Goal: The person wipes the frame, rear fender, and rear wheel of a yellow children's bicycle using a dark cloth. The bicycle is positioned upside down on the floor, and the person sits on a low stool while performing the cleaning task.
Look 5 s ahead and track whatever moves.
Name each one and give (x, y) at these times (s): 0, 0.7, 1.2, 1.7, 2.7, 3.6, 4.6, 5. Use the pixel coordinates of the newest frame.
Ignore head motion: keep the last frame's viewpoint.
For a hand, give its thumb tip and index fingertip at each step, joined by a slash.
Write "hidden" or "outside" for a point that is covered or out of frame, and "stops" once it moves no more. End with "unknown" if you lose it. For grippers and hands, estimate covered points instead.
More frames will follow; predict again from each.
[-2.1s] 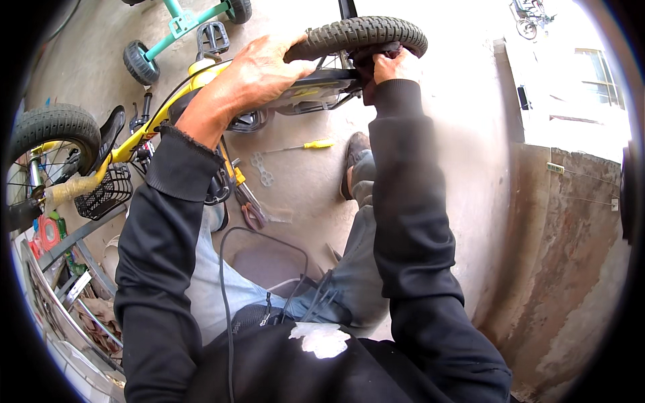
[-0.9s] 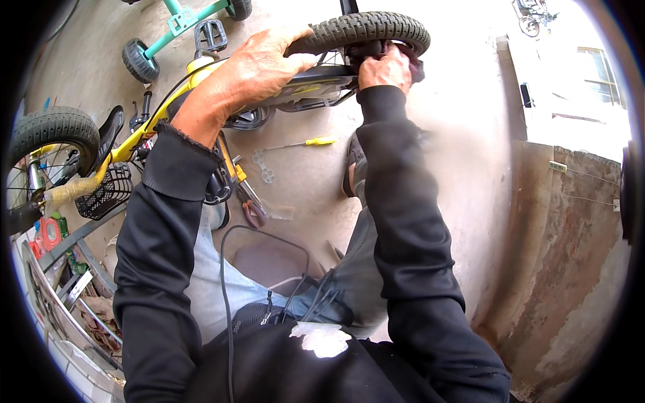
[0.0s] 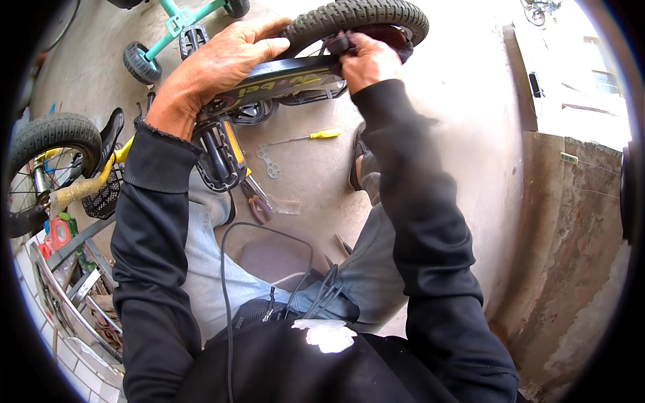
dark maroon cloth: (381, 38) (393, 45) (425, 28) (323, 10) (397, 46) (396, 49) (384, 49) (392, 52)
rear wheel of yellow children's bicycle: (351, 28) (353, 23) (343, 28) (374, 23) (353, 26) stops
left hand: (290, 46)/(298, 28) (305, 42)/(317, 18) (290, 45)/(296, 30) (278, 52)/(287, 42) (292, 43)/(301, 23) (299, 36)/(311, 18) (301, 39)/(304, 20) (287, 40)/(288, 26)
right hand: (341, 50)/(343, 45) (350, 54)/(353, 45) (439, 11)/(426, 2) (314, 43)/(295, 23) (347, 47)/(353, 42) (345, 61)/(349, 43) (324, 53)/(334, 51) (333, 49)/(339, 44)

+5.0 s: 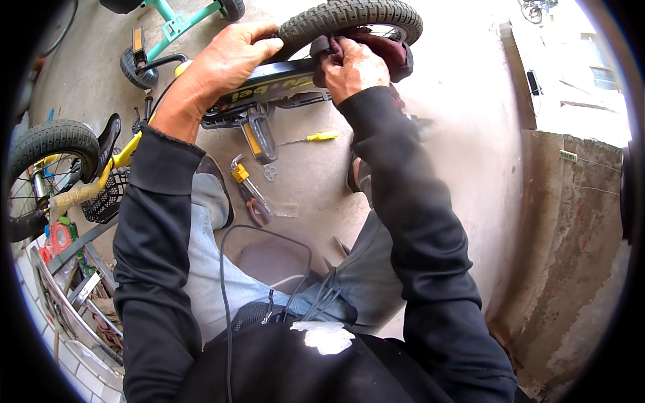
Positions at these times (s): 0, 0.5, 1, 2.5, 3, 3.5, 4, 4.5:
dark maroon cloth: (385, 52) (386, 54) (386, 43) (329, 59) (341, 63) (368, 48) (366, 48) (344, 58)
left hand: (279, 43)/(280, 29) (283, 41)/(286, 26) (286, 47)/(288, 30) (290, 48)/(292, 25) (286, 48)/(286, 29) (289, 52)/(292, 33) (287, 53)/(285, 38) (293, 55)/(288, 37)
right hand: (325, 51)/(332, 46) (328, 56)/(332, 49) (405, 28)/(398, 21) (336, 45)/(342, 37) (356, 48)/(364, 50) (321, 64)/(336, 59) (330, 64)/(343, 58) (336, 60)/(347, 53)

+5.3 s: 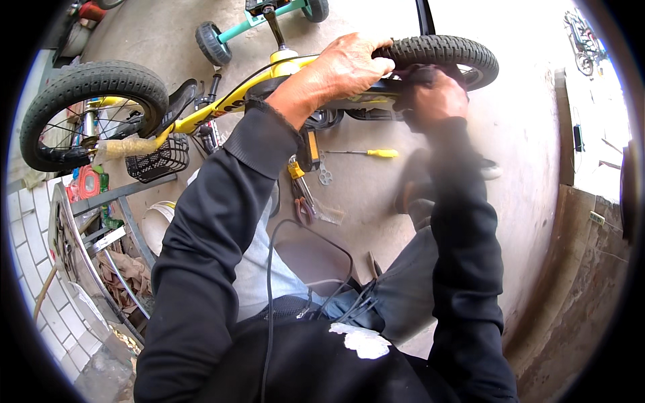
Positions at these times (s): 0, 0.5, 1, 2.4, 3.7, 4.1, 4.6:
dark maroon cloth: (415, 86) (424, 84) (416, 80) (380, 62) (385, 63) (412, 81) (476, 103)
rear wheel of yellow children's bicycle: (431, 60) (432, 60) (436, 58) (434, 58) (436, 59) (462, 57) (433, 62)
left hand: (389, 65)/(390, 48) (377, 66)/(379, 48) (386, 61)/(390, 43) (370, 46)/(365, 15) (355, 57)/(353, 51) (389, 72)/(387, 59) (379, 64)/(382, 52)
right hand: (413, 83)/(415, 82) (417, 81)/(429, 78) (400, 84)/(407, 75) (428, 61)/(437, 34) (480, 69)/(486, 43) (444, 65)/(449, 57) (486, 101)/(488, 87)

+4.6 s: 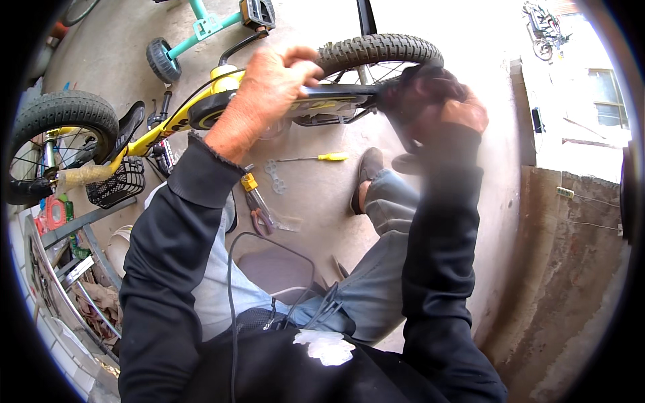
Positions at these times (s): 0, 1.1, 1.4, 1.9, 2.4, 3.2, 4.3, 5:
dark maroon cloth: (421, 99) (394, 90) (383, 81) (363, 86) (338, 89) (352, 92) (369, 104) (370, 106)
left hand: (317, 71)/(321, 58) (318, 65)/(316, 51) (309, 74)/(307, 52) (326, 56)/(327, 40) (312, 54)/(324, 38) (329, 65)/(334, 50) (337, 71)/(336, 63) (332, 77)/(330, 64)
right hand: (432, 95)/(434, 81) (386, 85)/(389, 76) (373, 82)/(398, 72) (371, 85)/(373, 75) (349, 83)/(350, 76) (349, 98)/(365, 73) (355, 83)/(365, 73) (374, 78)/(371, 68)

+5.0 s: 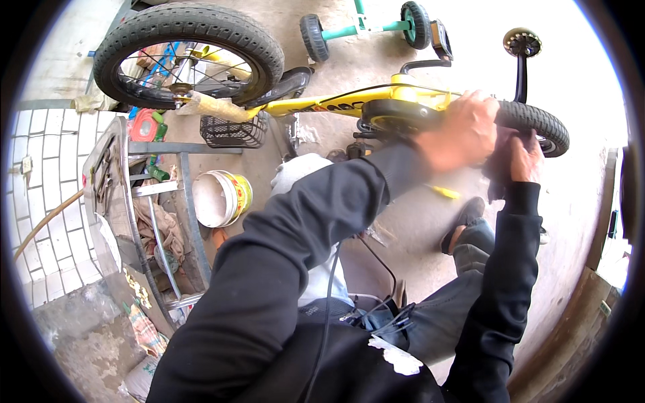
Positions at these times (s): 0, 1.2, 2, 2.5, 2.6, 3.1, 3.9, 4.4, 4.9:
dark maroon cloth: (501, 161) (519, 153) (550, 155) (546, 154) (548, 158) (566, 172) (540, 149) (509, 170) (489, 151)
rear wheel of yellow children's bicycle: (526, 125) (515, 120) (526, 123) (523, 124) (522, 125) (528, 129) (514, 120) (539, 133) (539, 133)
left hand: (489, 127)/(489, 114) (480, 116)/(476, 93) (486, 115)/(489, 92) (488, 112)/(494, 95) (478, 108)/(481, 93) (476, 115)/(477, 90) (486, 121)/(491, 91) (508, 170)/(520, 125) (492, 134)/(495, 129)
right hand: (512, 137)/(511, 127) (530, 150)/(533, 137) (560, 151)/(560, 146) (561, 153)/(559, 148) (551, 153)/(558, 153) (571, 162)/(570, 163) (548, 152)/(552, 143) (531, 157)/(513, 141) (478, 163)/(518, 128)

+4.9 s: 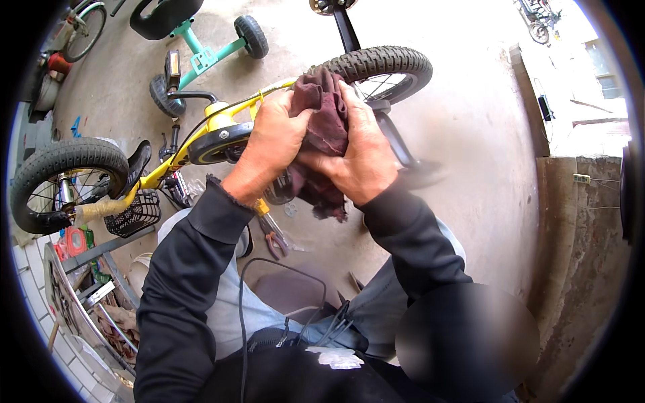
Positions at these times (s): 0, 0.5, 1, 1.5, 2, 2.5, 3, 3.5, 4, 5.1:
dark maroon cloth: (322, 126) (394, 112) (365, 107) (368, 99) (374, 95) (353, 110) (361, 109) (367, 138) (367, 142) (356, 112)
rear wheel of yellow children's bicycle: (371, 75) (357, 77) (356, 74) (349, 79) (351, 78) (356, 78) (355, 76) (363, 74) (367, 73) (356, 76)
left hand: (320, 108)/(324, 100) (311, 102)/(303, 75) (309, 99)/(312, 75) (305, 95)/(314, 67) (295, 91)/(298, 64) (303, 103)/(304, 73) (322, 104)/(324, 67) (340, 104)/(349, 63) (336, 101)/(339, 63) (306, 90)/(306, 51)
right hand: (310, 146)/(343, 84) (399, 104)/(392, 91) (361, 118)/(348, 93) (367, 106)/(367, 86) (378, 107)/(389, 91) (357, 106)/(360, 94) (357, 104)/(368, 91) (356, 113)/(364, 90) (347, 109)/(349, 83) (364, 104)/(365, 94)

